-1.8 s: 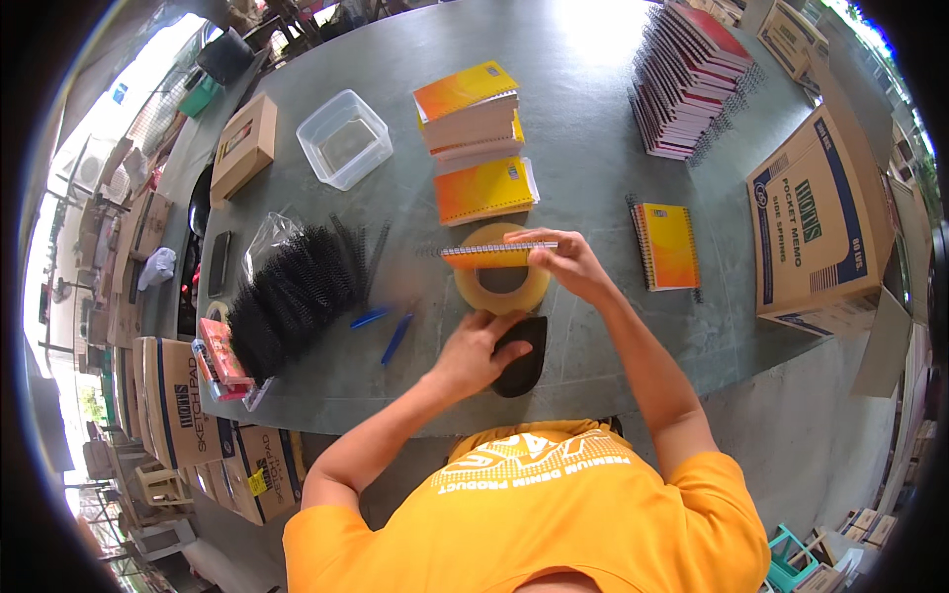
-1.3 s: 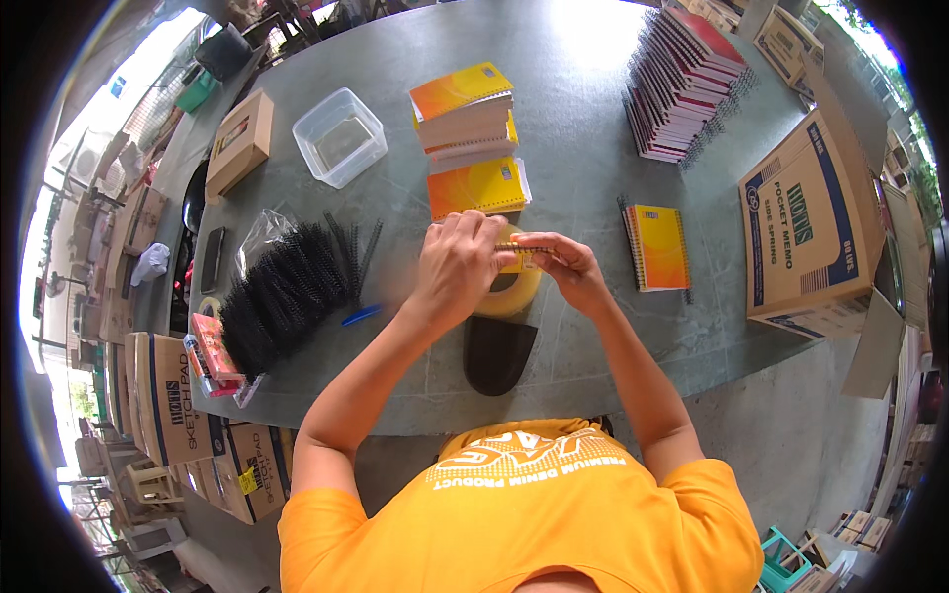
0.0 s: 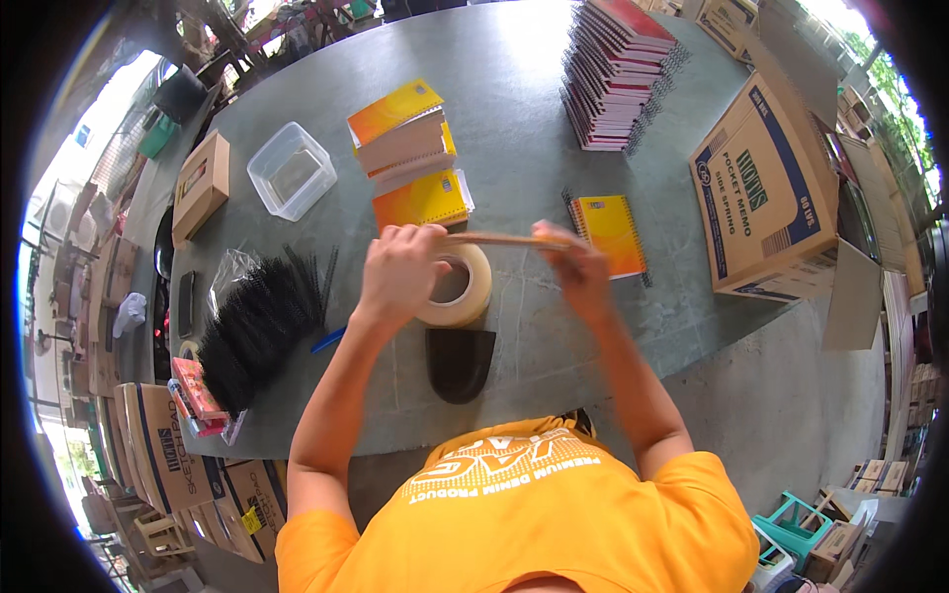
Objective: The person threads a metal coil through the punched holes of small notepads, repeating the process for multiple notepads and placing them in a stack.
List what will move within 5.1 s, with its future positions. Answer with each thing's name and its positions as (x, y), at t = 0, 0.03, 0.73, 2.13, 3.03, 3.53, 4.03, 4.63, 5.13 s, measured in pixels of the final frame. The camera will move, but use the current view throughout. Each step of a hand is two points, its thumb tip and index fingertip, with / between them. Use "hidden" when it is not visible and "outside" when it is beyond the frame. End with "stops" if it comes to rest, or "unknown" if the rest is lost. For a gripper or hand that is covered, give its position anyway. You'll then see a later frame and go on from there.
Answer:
yellow-orange notepad: (501, 240) (558, 210) (611, 231) hidden (611, 235) stops
yellow-orange notepad: (420, 202) (420, 202) (420, 202) (410, 189) (418, 279) (422, 272) (424, 274) (428, 276) (416, 282)
black metal coil: hidden hidden hidden hidden (316, 274) (337, 312) (362, 316) (354, 305) (358, 295)
left hand: (441, 268)/(437, 243) (436, 266)/(430, 242) (421, 318)/(418, 315) (375, 196)/(351, 161) (330, 295)/(318, 298) (345, 309)/(341, 285) (383, 302)/(387, 300) (372, 299)/(371, 291) (455, 364)/(435, 336)
right hand: (556, 250)/(545, 234) (582, 242)/(574, 223) (596, 261)/(604, 244) (455, 165)/(441, 161) (438, 278)/(416, 273) (413, 274)/(410, 272) (418, 276)/(403, 272) (397, 284)/(390, 274) (419, 268)/(415, 256)

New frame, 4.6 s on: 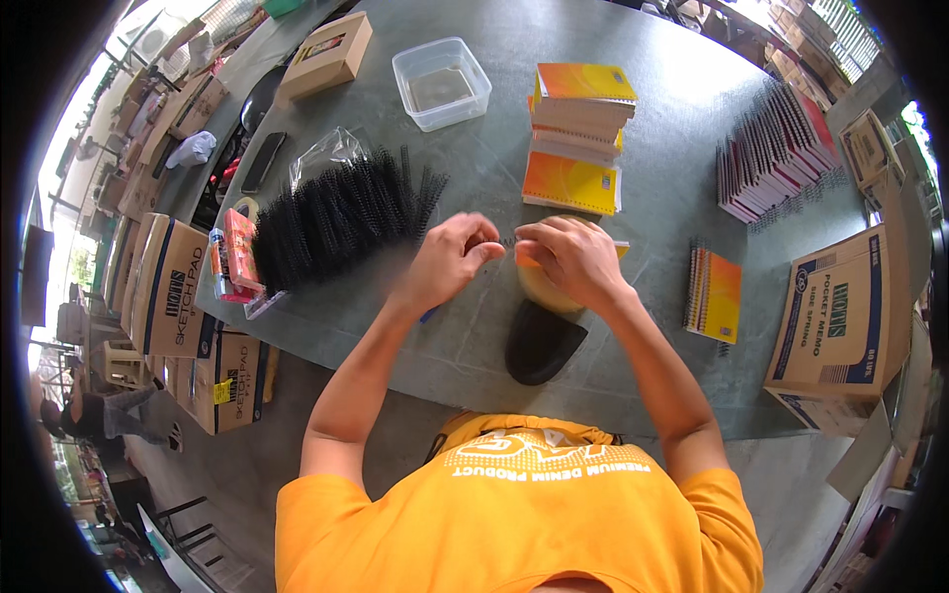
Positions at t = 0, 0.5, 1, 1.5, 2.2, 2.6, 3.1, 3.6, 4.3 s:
black rubber pad: (543, 344) (546, 346) (519, 284) (540, 263) (578, 283) (550, 349) (545, 342) stops
black metal coil: (472, 243) (481, 235) (494, 232) (540, 239) (538, 230) (546, 243) (563, 248) (556, 250) (554, 235)
left hand: (495, 246)/(494, 238) (534, 343)/(528, 308) (484, 279)/(492, 245) (518, 257)/(532, 223) (558, 262)/(582, 232) (547, 328)/(553, 295) (573, 260)/(574, 243) (599, 269)/(606, 250) (593, 246)/(604, 212)
right hand: (529, 245)/(525, 232) (555, 241)/(557, 227) (585, 257)/(579, 241) (576, 263)/(571, 246) (576, 267)/(567, 249) (580, 260)/(572, 242) (588, 268)/(585, 250) (585, 272)/(584, 262) (586, 260)/(582, 239)

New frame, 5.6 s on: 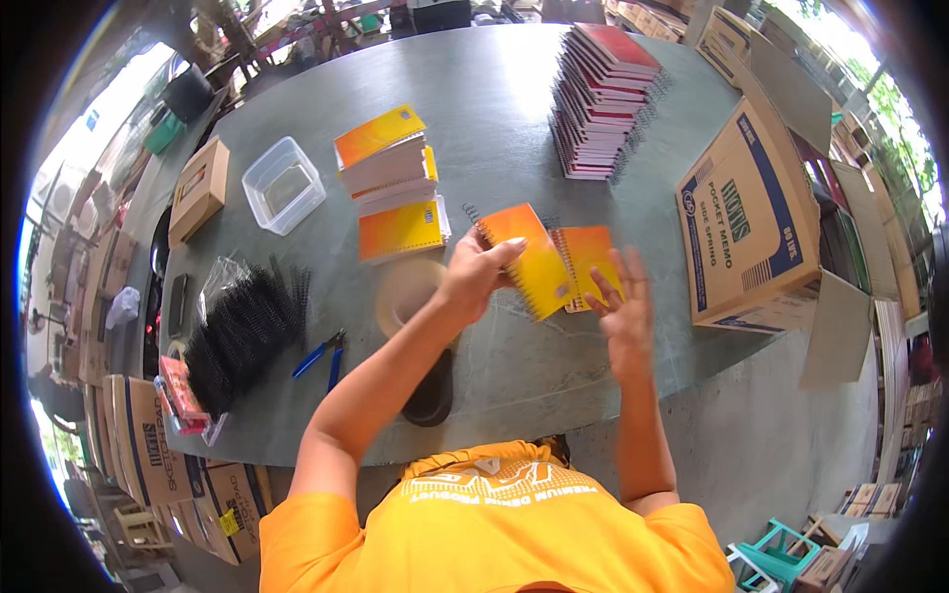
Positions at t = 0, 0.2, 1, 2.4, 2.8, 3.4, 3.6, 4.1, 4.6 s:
yellow-orange notepad: (526, 261) (587, 250) (595, 270) (581, 265) stops
yellow-orange notepad: (400, 228) (400, 228) (400, 228) (399, 233) (419, 280) (411, 297) (402, 309) (412, 306) (404, 299)
black metal coil: (500, 265) (555, 249) (564, 272) stops
black metal coil: hidden hidden hidden hidden hidden hidden hidden (320, 295) (295, 315)
left hand: (519, 242)/(516, 227) (581, 277)/(574, 255) (556, 286)/(538, 269) (370, 277)/(374, 256) (393, 297)/(384, 270) (417, 311)/(408, 300) (413, 319)/(407, 300) (323, 319)/(308, 304) (286, 303)/(285, 297)
right hand: (602, 304)/(612, 262) (634, 284)/(619, 271) (611, 244)/(621, 236) (427, 260)/(415, 245) (442, 279)/(440, 262) (423, 292)/(431, 264) (390, 311)/(389, 289) (401, 311)/(397, 303) (391, 299)/(381, 294)

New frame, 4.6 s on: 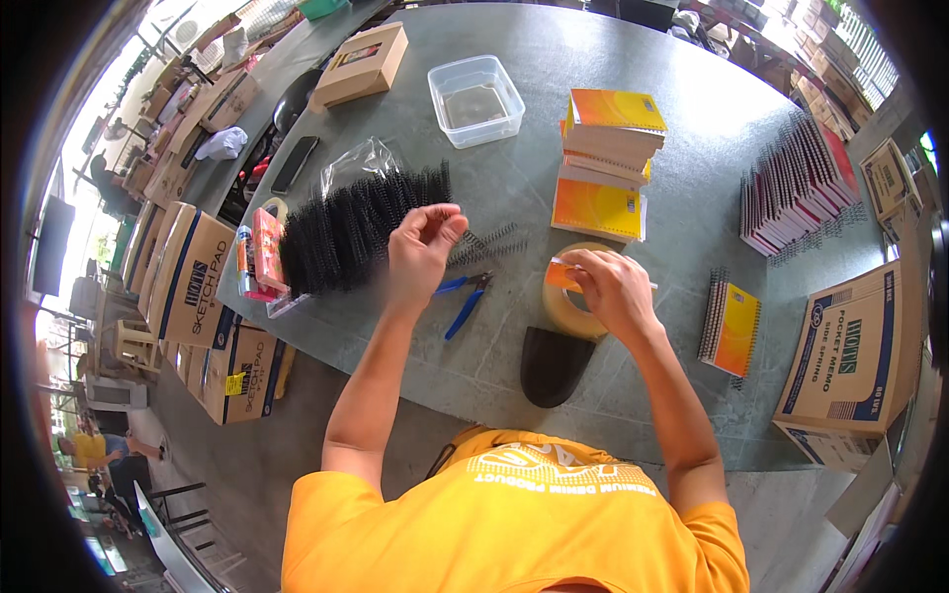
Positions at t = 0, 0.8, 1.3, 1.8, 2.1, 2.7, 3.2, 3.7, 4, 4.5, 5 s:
black rubber pad: (555, 366) (555, 366) (555, 366) (555, 366) (555, 366) (552, 368) (542, 327) (564, 316) (567, 282) (593, 282) (612, 274)
yellow-orange notepad: (590, 280) (592, 280) (595, 280) (596, 285) (596, 284) (579, 285) (595, 281) (592, 285) (604, 287) (615, 287) (625, 295)
black metal coil: (461, 237) (495, 253) (505, 263) (508, 266) (511, 270) (502, 272) (513, 261) (541, 271) (555, 270) (578, 274) (592, 278)
left hand: (459, 221)/(457, 214) (505, 265)/(499, 249) (531, 271)/(531, 256) (529, 263)/(526, 253) (528, 267)/(524, 260) (547, 363)/(540, 330) (524, 305)/(540, 274) (535, 293)/(558, 266) (536, 275)/(551, 247) (565, 277)/(585, 247) (588, 273)/(604, 242)
right hand: (573, 273)/(566, 262) (563, 275)/(561, 264) (568, 274)/(561, 266) (550, 271)/(557, 260) (549, 275)/(557, 266) (597, 282)/(601, 266) (603, 291)/(600, 273) (603, 294)/(598, 277) (601, 296)/(597, 280) stops

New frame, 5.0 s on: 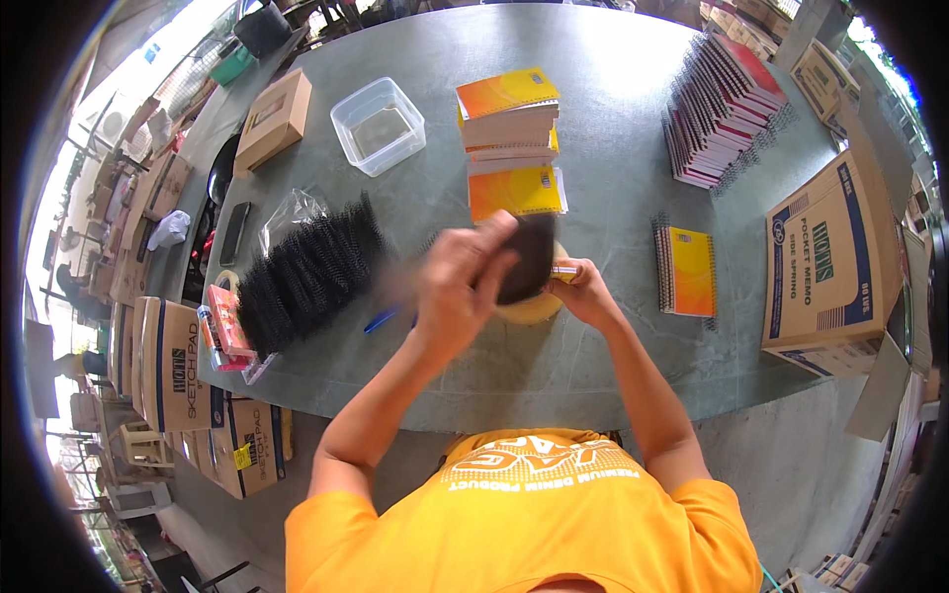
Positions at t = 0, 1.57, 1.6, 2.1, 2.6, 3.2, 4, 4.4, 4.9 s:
black rubber pad: (526, 258) (519, 346) stops
yellow-orange notepad: (558, 271) (511, 275) (512, 273) (689, 268) stops
yellow-orange notepad: (515, 191) (515, 191) (515, 191) (515, 191) (515, 191) (518, 198) (523, 262) (525, 270) (505, 280)
black metal coil: (512, 267) (506, 264) (507, 263) (667, 269) stops
left hand: (504, 264)/(508, 229) (553, 282)/(555, 264) (553, 283)/(556, 262) (544, 280)/(544, 256) (534, 284)/(532, 268) (486, 229)/(491, 216) (509, 279)/(504, 265) (513, 289)/(508, 271) (509, 295)/(506, 278)
right hand: (535, 286)/(525, 271) (544, 281)/(540, 270) (545, 283)/(540, 269) (677, 310)/(686, 281) (671, 275)/(707, 246) (599, 247)/(619, 213) (542, 270)/(544, 254) (537, 276)/(543, 258) (498, 283)/(501, 256)

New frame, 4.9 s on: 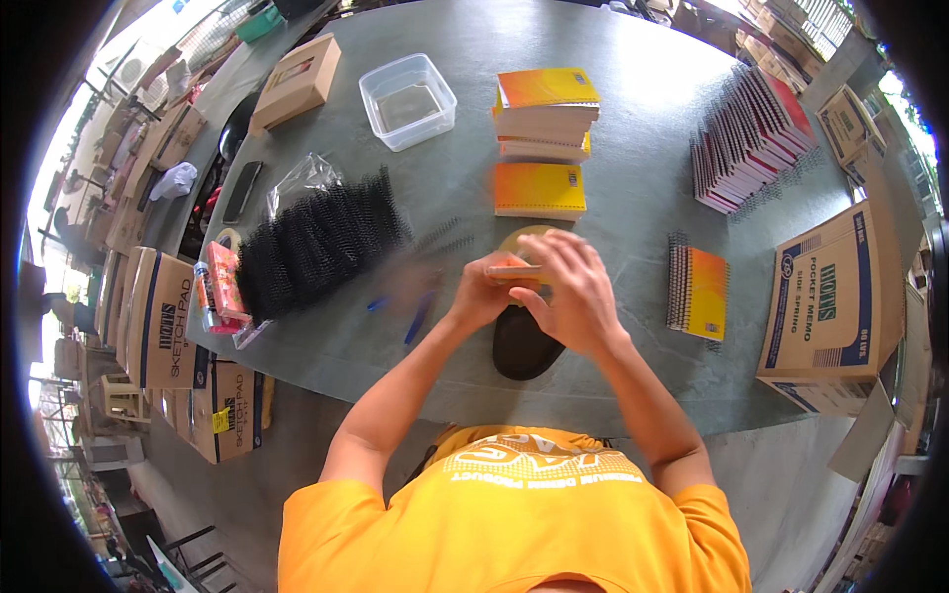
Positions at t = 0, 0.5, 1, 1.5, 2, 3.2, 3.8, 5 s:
black rubber pad: (526, 342) (526, 342) (526, 342) (526, 342) (526, 342) (523, 349) (492, 314) (532, 239)
yellow-orange notepad: (526, 274) (545, 256) (546, 258) (546, 256) (546, 260) (534, 258) (539, 261) (559, 264)
black metal coil: hidden (424, 242) (438, 233) (444, 240) (458, 253) (459, 239) (468, 245) (527, 253)
left hand: (526, 289)/(526, 272) (412, 271)/(408, 262) (419, 214)/(421, 188) (455, 244)/(453, 223) (488, 254)/(487, 244) (506, 338)/(494, 312) (476, 298)/(496, 272) (521, 262)/(547, 230)
right hand: (522, 276)/(530, 250) (513, 253)/(518, 251) (520, 252)/(520, 246) (519, 251)/(520, 248) (515, 252)/(509, 243) (548, 255)/(550, 233) (550, 276)/(545, 253) (555, 275)/(543, 259)

